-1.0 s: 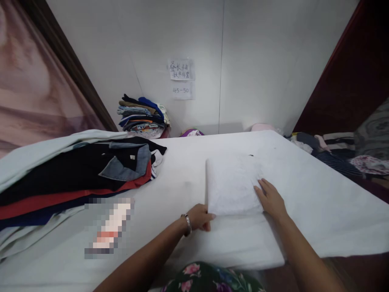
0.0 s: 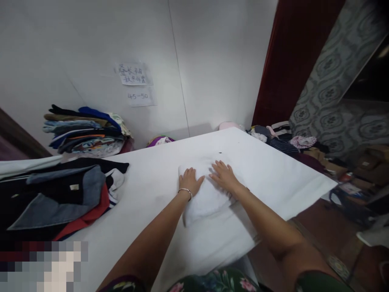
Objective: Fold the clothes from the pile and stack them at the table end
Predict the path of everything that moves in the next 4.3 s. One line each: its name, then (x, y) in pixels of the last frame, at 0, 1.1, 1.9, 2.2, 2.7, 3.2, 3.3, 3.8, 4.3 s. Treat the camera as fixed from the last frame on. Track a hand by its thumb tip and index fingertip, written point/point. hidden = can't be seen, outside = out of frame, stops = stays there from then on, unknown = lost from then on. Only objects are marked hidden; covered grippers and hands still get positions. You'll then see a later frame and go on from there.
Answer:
folded white garment: (207, 188) (210, 186) (208, 182) (208, 183) (208, 185) (206, 180) (208, 177) (239, 148) (253, 155)
left hand: (203, 176)/(196, 169) (192, 173)/(186, 169) (193, 182)/(195, 186) (192, 181)/(194, 184) (194, 185)/(195, 188) (185, 185)/(193, 187) (187, 189)/(192, 188) (192, 192)/(193, 190) (194, 193)/(194, 190)
right hand: (211, 176)/(212, 166) (239, 181)/(241, 175) (238, 184)/(233, 179) (232, 190)/(224, 190) (226, 183)/(220, 181) (220, 181)/(222, 173) (223, 175)/(223, 169) (260, 150)/(259, 147) unknown

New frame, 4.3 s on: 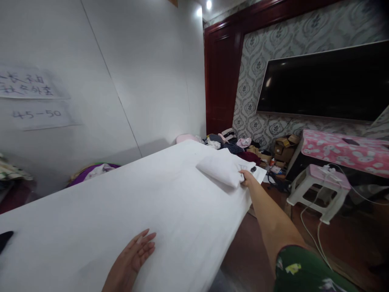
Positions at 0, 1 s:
folded white garment: (206, 167) (226, 170)

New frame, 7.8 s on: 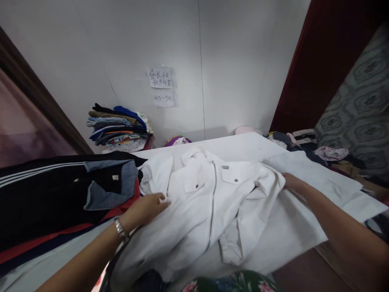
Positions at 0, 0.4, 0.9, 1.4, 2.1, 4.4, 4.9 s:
white jacket with denim hem: (204, 207) (206, 205) (205, 209) (208, 206) (200, 188) (203, 204) (204, 203)
left hand: (169, 201)/(166, 202) (191, 171)/(190, 167) (190, 176)/(187, 188) unknown
right hand: (271, 173)/(270, 174) (246, 158)/(244, 158) (227, 165)/(229, 166) (224, 170)/(225, 171) (248, 162)/(248, 158) (271, 173)/(271, 169) (239, 211)/(232, 196)

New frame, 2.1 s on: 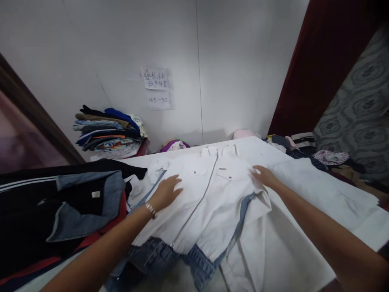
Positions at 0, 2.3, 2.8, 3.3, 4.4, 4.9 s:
white jacket with denim hem: (198, 203) (201, 226) (202, 225) (197, 222) (198, 217) (201, 226)
left hand: (181, 187)/(181, 179) outside (136, 223)/(129, 219) unknown
right hand: (251, 172)/(251, 167) (278, 186)/(277, 181) (244, 237)/(235, 216) (226, 283)/(214, 247) (279, 204)/(274, 203) (382, 198)/(371, 189)

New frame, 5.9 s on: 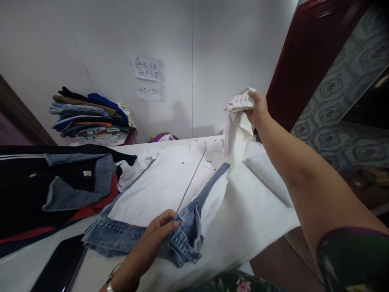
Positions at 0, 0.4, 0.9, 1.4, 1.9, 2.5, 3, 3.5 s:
white jacket with denim hem: (173, 195) (164, 196) (168, 195) (174, 195) (178, 197) (174, 197) (169, 195) (169, 189)
left hand: (182, 222)/(178, 227) (167, 223)/(167, 227) (169, 222)/(168, 226) (169, 221)/(170, 223) (168, 242)/(157, 229) (171, 231)/(166, 217) (193, 233)/(197, 210) (185, 222)/(192, 208)
right hand: (249, 92)/(247, 93) (186, 110)/(186, 115) (222, 153)/(222, 152) unknown

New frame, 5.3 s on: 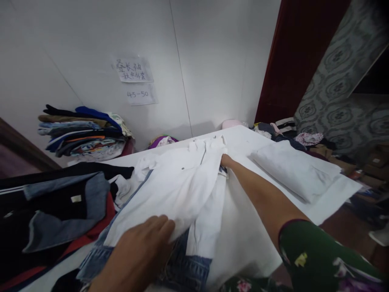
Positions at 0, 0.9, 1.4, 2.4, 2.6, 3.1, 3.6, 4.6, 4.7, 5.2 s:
white jacket with denim hem: (170, 203) (178, 207) (172, 204) (175, 204) (177, 223) (184, 225) (187, 235) (188, 224) (187, 224) (192, 212)
left hand: (169, 238)/(170, 241) (170, 215)/(163, 217) (199, 276)/(201, 246) outside/(178, 254) unknown
right hand: (217, 159)/(217, 157) (204, 188)/(201, 181) (224, 173)/(221, 172) (231, 173)/(233, 163) (242, 196)/(240, 187) (247, 172)/(247, 172) (255, 184)/(255, 177) (196, 169)/(198, 161) (198, 168)/(200, 163) (210, 152)/(214, 152)

